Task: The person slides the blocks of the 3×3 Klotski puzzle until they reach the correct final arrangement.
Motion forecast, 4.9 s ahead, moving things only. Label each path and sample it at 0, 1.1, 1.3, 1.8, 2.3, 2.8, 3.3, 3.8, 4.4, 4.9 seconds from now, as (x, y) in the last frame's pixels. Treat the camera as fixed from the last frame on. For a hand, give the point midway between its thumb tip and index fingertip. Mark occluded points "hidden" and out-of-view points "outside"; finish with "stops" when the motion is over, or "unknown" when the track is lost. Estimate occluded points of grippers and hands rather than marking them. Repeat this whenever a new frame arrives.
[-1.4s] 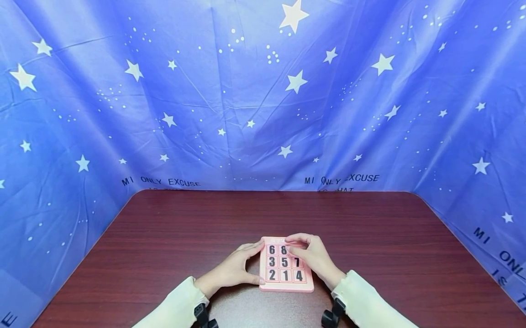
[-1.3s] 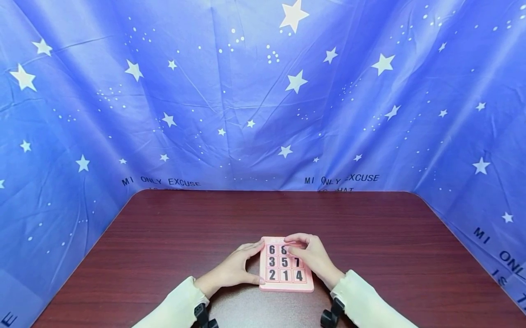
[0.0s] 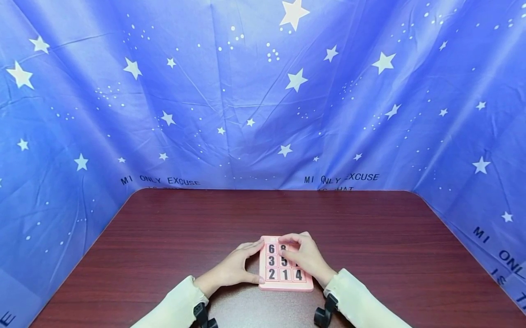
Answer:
pink number 8 tile: (284, 249) (284, 249) (283, 249) (285, 249) (290, 249) (296, 249) (296, 249) hidden hidden hidden
right hand: (283, 248) (281, 249) (281, 250) (284, 248) (290, 248) (294, 249) (294, 249) (286, 246) (278, 247) (276, 249)

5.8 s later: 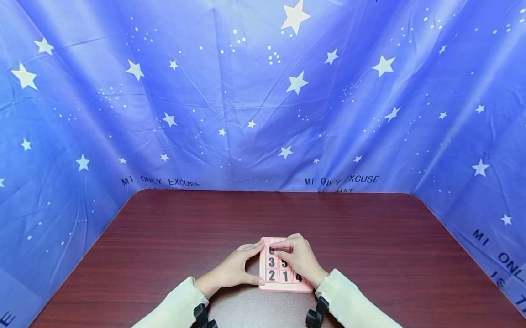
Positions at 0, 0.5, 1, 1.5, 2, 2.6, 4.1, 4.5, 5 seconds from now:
pink number 6 tile: (272, 251) (271, 251) (272, 251) (274, 251) (278, 251) (278, 251) (280, 251) stops

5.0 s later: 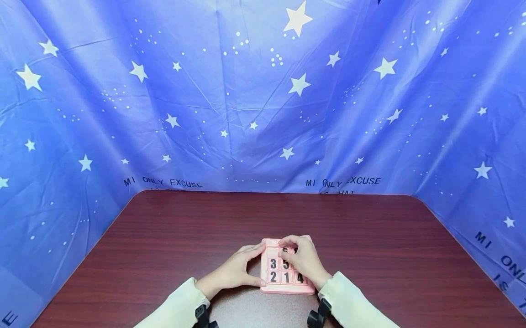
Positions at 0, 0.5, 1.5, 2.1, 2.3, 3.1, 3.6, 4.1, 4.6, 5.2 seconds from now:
pink number 3 tile: (274, 264) (274, 264) (274, 264) (273, 263) (273, 263) (273, 263) (273, 259) (273, 253) stops
right hand: (283, 251) (282, 251) (281, 261) (280, 262) (280, 261) (280, 264) (280, 259) (280, 253) (281, 251) (280, 269)

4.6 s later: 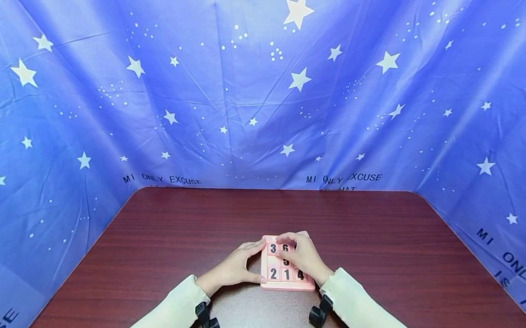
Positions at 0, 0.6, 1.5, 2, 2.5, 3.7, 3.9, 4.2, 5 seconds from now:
pink number 2 tile: (274, 274) (274, 273) (273, 270) (273, 262) stops
right hand: (281, 248) (281, 266) (280, 273) (278, 264) (279, 261) (296, 275) (298, 276) (298, 277) (292, 277)

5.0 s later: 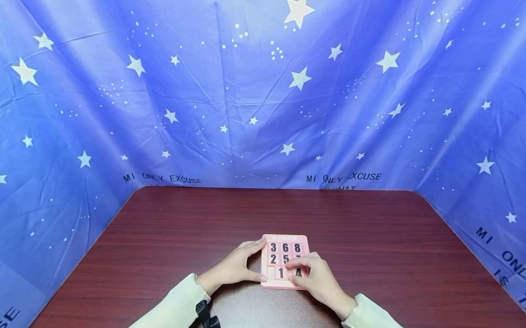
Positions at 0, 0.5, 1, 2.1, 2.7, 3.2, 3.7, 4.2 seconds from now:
pink number 4 tile: (299, 273) (299, 273) (299, 273) (299, 273) (298, 273) (295, 273) (288, 273) (287, 273)
right hand: (292, 276) (285, 275) (286, 273) (308, 275) (309, 275) (306, 274) (299, 274) (298, 276)

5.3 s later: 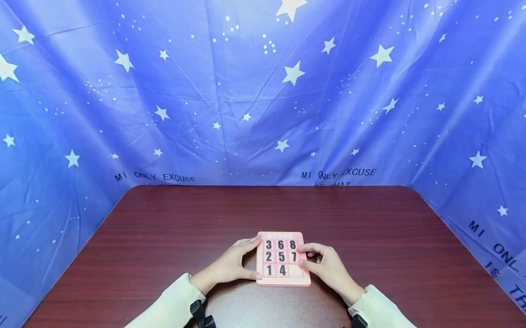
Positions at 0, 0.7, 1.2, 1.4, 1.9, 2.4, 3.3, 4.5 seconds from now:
pink number 7 tile: (294, 257) (294, 257) (295, 257) (294, 257) (294, 258) (294, 257) (295, 265) (296, 271)

